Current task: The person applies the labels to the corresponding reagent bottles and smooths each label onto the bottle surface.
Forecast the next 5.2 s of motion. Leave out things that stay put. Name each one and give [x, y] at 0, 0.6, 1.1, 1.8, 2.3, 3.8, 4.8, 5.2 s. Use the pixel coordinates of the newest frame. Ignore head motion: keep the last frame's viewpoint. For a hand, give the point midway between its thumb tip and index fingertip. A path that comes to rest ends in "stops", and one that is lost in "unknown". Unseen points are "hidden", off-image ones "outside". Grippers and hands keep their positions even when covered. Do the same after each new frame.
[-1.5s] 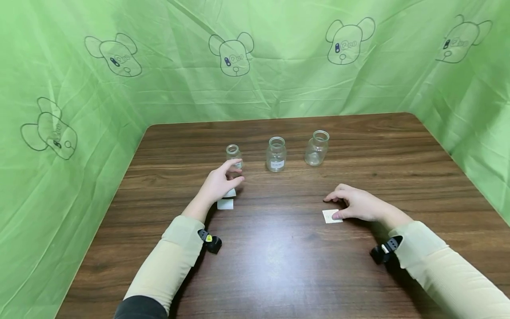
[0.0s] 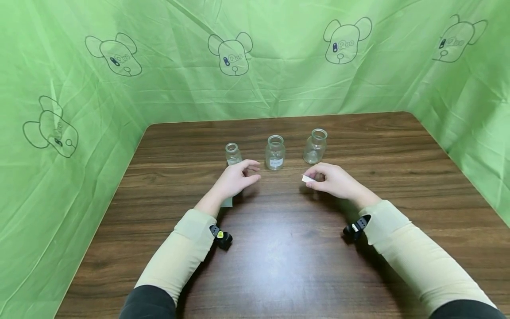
white adhesive label with writing: [308, 180] [290, 176] [281, 176] [280, 177] [279, 177] [283, 176] [301, 172] [306, 171]
white label backing paper: hidden hidden hidden hidden [276, 175] [262, 175] [225, 182] [214, 181]
left hand: [258, 170] [272, 177] [277, 177] [276, 179] [274, 179] [251, 180] [215, 188] [205, 187]
right hand: [305, 181] [291, 178] [281, 178] [277, 177] [280, 174] [289, 174] [307, 168] [311, 166]

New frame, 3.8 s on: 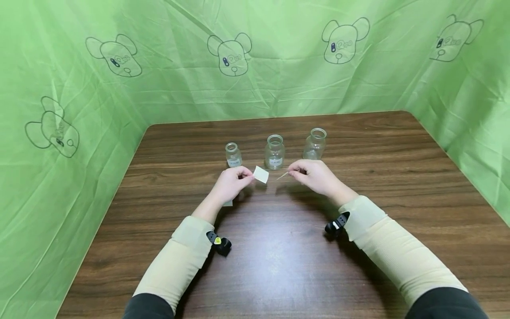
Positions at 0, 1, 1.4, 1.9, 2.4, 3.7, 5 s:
white adhesive label with writing: [283, 175] [301, 171] [305, 170] [311, 169] [318, 166] [322, 158] [316, 157]
white label backing paper: [261, 175] [225, 182] [214, 180] [217, 177] [219, 178] hidden [220, 180]
left hand: [251, 179] [215, 187] [206, 186] [208, 183] [209, 186] [228, 171] [307, 156]
right hand: [288, 173] [306, 167] [310, 165] [317, 164] [324, 162] [329, 155] [323, 154]

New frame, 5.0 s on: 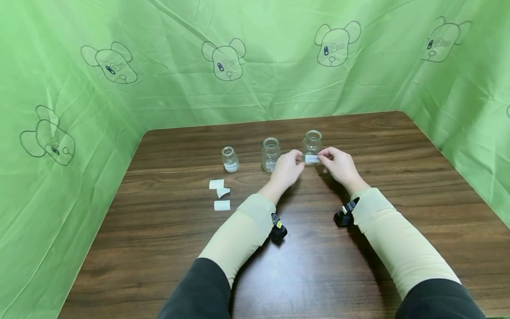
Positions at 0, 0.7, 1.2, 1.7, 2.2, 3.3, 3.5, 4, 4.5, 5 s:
left hand: [302, 158] [308, 158] [306, 155] [305, 155] [303, 152] stops

